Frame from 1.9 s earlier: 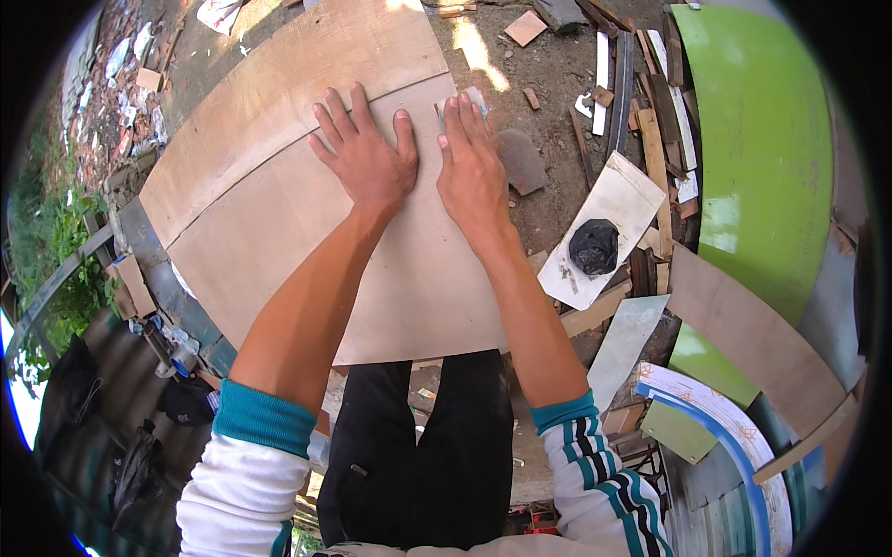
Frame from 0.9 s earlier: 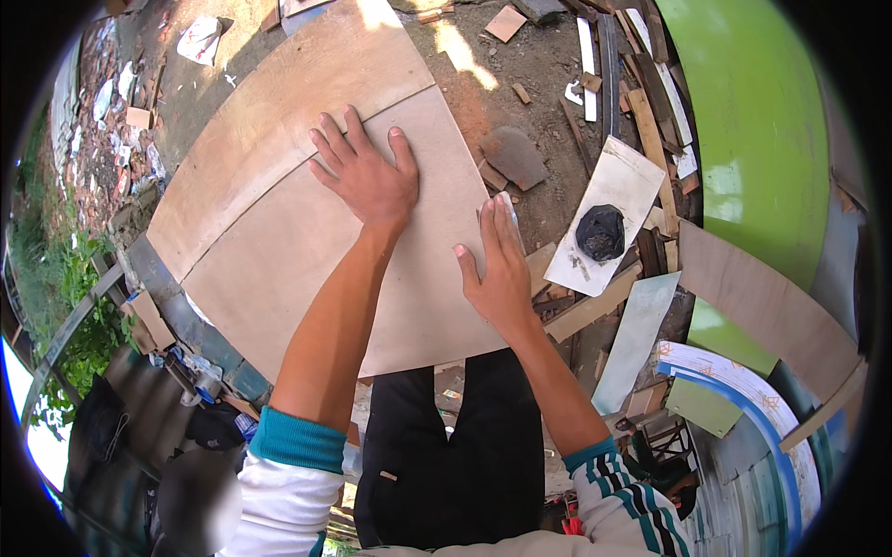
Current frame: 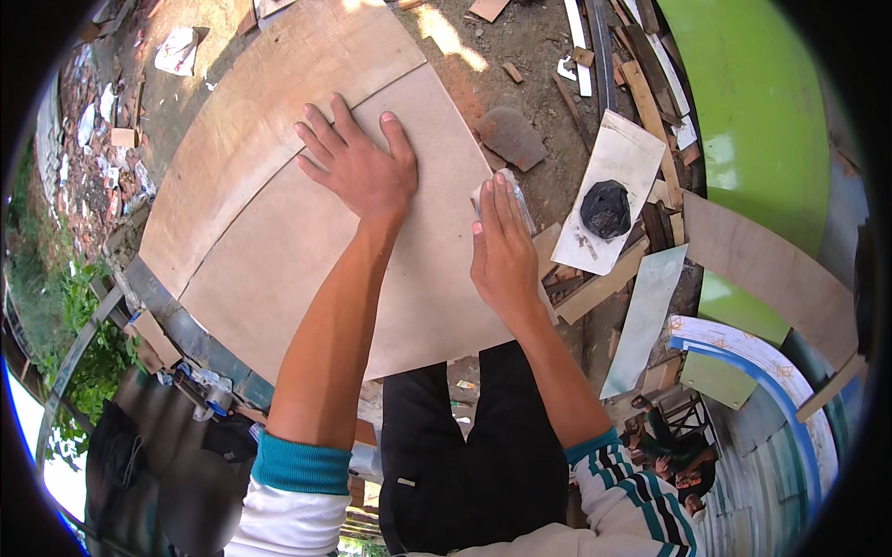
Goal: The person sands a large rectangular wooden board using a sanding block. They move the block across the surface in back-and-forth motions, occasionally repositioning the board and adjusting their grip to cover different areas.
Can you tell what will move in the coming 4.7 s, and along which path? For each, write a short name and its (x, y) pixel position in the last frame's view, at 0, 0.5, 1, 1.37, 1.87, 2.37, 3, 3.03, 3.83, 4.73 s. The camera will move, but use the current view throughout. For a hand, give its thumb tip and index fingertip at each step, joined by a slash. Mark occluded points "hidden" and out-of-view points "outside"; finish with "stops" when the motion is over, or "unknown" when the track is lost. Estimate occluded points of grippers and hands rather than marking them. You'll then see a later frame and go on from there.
folded sandpaper sanding block: (507, 198) (462, 105) (522, 253) (549, 294) (552, 301) (549, 285) (565, 363) (564, 361) (549, 285) (508, 197)
right hand: (476, 225)/(491, 184) (432, 120)/(450, 80) (499, 260)/(525, 233) (538, 298)/(550, 282) (548, 316)/(549, 295) (545, 300)/(549, 284) (572, 372)/(565, 359) (570, 370)/(563, 358) (538, 304)/(546, 280) (516, 230)/(514, 196)

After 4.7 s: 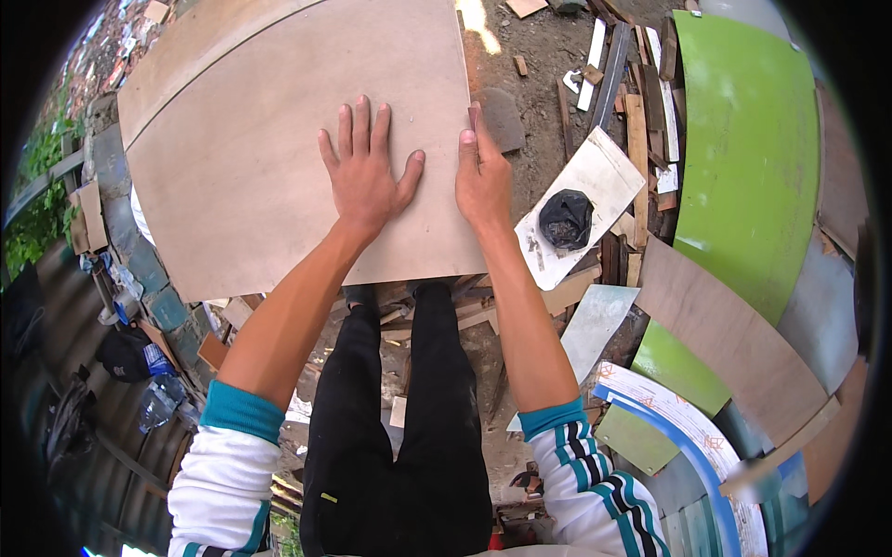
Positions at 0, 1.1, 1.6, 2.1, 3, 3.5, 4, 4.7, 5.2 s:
folded sandpaper sanding block: (474, 117) (452, 21) (456, 20) (473, 125) (491, 235) (476, 87) outside outside outside
right hand: (471, 145)/(479, 124) (436, 55)/(452, 28) (435, 48)/(457, 18) (457, 156)/(468, 116) (472, 248)/(490, 218) (455, 115)/(473, 81) outside outside outside

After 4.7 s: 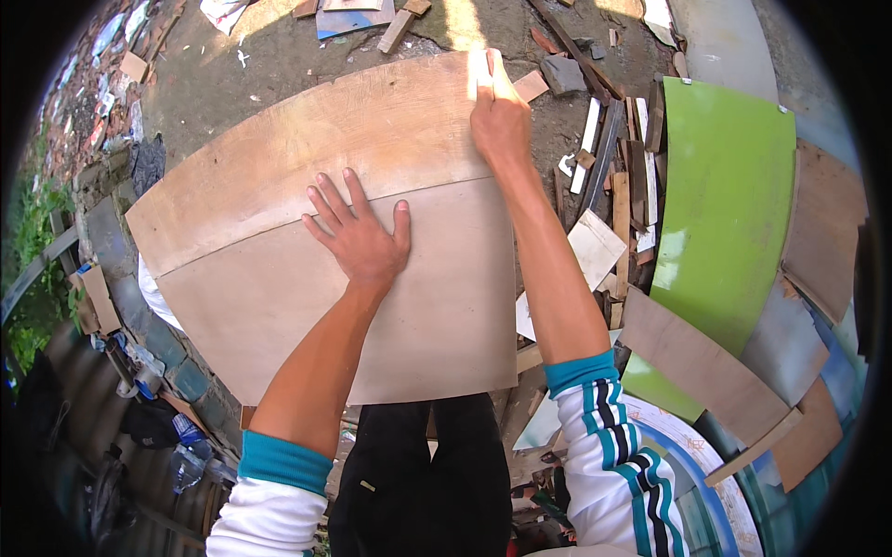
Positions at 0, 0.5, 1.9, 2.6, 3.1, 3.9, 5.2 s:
folded sandpaper sanding block: (482, 67) (488, 127) (489, 52) (549, 290) (563, 315) (556, 252) (455, 46)
left hand: (404, 200)/(347, 167) (398, 206)/(341, 173) (400, 211)/(346, 178) (446, 99)/(415, 57) (522, 316)/(520, 283) (455, 246)/(452, 208) (287, 184)/(234, 188)
right hand: (479, 95)/(486, 82) (482, 130)/(488, 109) (475, 90)/(479, 81) (550, 300)/(545, 287) (566, 319)/(557, 310) (563, 242)/(549, 236) (413, 64)/(418, 55)

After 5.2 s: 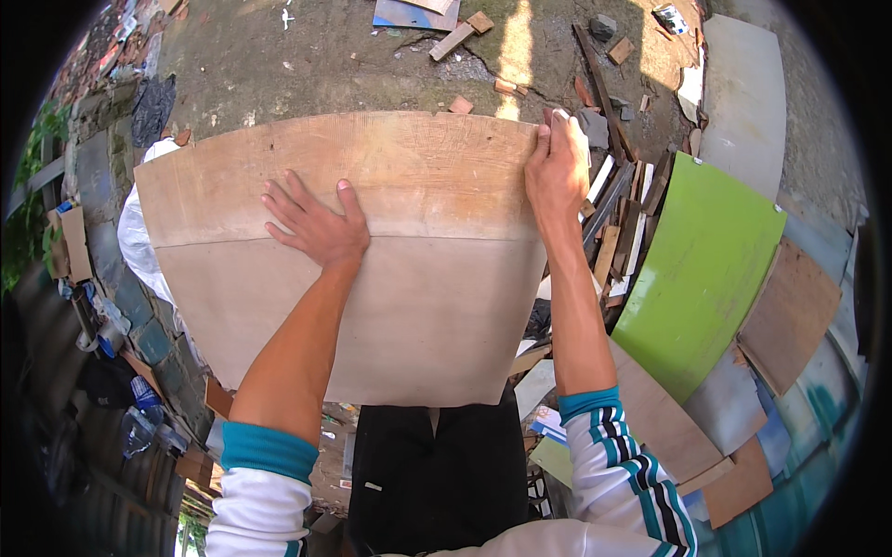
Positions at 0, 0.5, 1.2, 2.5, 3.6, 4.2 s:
folded sandpaper sanding block: (555, 120) (455, 116) (479, 125) (543, 127) (395, 106) (389, 107)
right hand: (514, 121)/(515, 110) (434, 120)/(439, 111) (458, 119)/(465, 116) (531, 135)/(542, 117) (377, 116)/(385, 95) (372, 118)/(389, 94)

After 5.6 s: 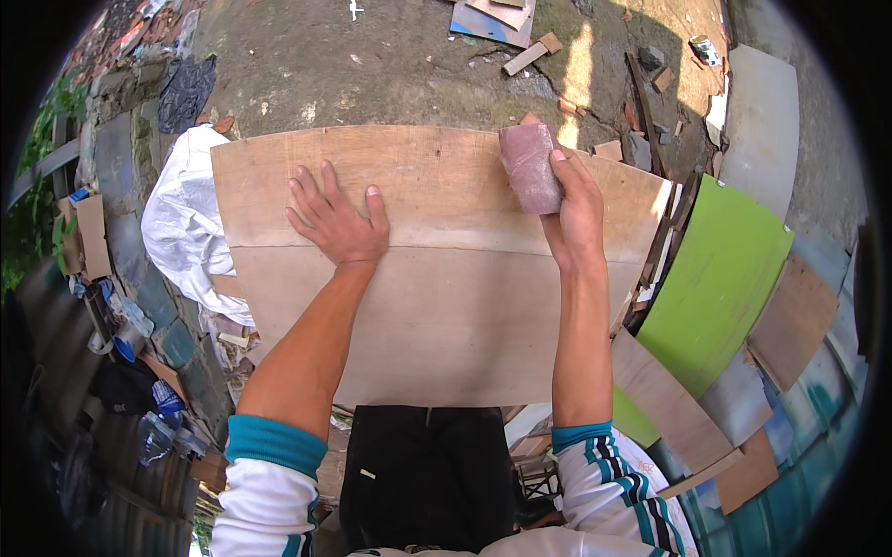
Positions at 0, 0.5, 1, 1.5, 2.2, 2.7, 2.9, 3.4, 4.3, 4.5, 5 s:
folded sandpaper sanding block: (530, 167) (549, 135) (504, 134) (505, 128) (467, 126) (426, 106) (469, 128) (521, 113) (402, 109) (389, 105) (380, 120)
right hand: (554, 152)/(537, 137) (544, 152)/(546, 121) (511, 164)/(503, 128) (505, 157)/(520, 128) (442, 137)/(460, 128) (402, 130)/(419, 103) (434, 153)/(448, 126) (498, 115)/(510, 102) (393, 115)/(409, 105) (375, 115)/(391, 106) (374, 132)/(384, 114)

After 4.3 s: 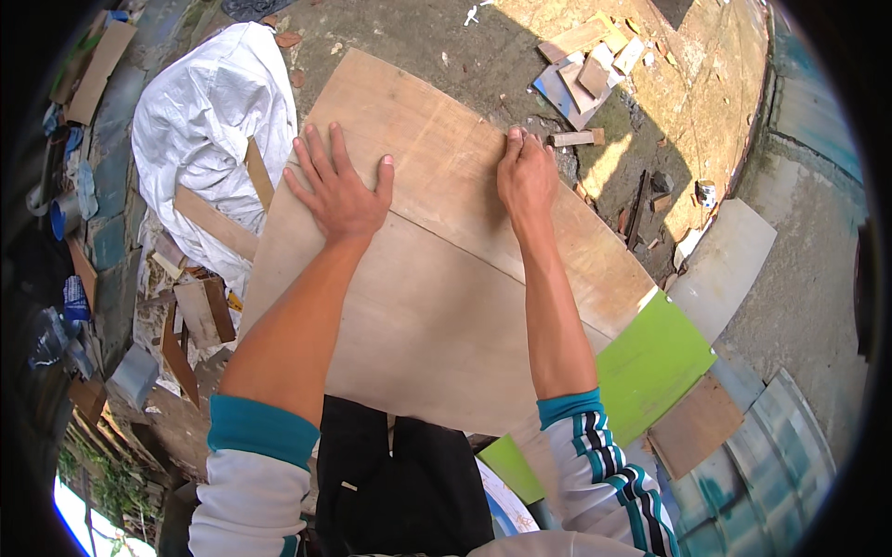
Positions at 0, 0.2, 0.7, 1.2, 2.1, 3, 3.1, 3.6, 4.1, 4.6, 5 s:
folded sandpaper sanding block: (523, 136) (516, 127) (503, 134) (470, 107) (434, 82) (365, 53) (398, 73) (382, 61) (368, 45) (363, 61) (373, 57)
right hand: (520, 139)/(523, 136) (507, 128)/(510, 127) (499, 141)/(503, 130) (462, 125)/(475, 111) (419, 107)/(429, 84) (361, 67)/(371, 49) (377, 94)/(388, 72) (376, 70)/(388, 51) (359, 62)/(375, 48) (365, 72)/(380, 64) (374, 62)/(385, 65)

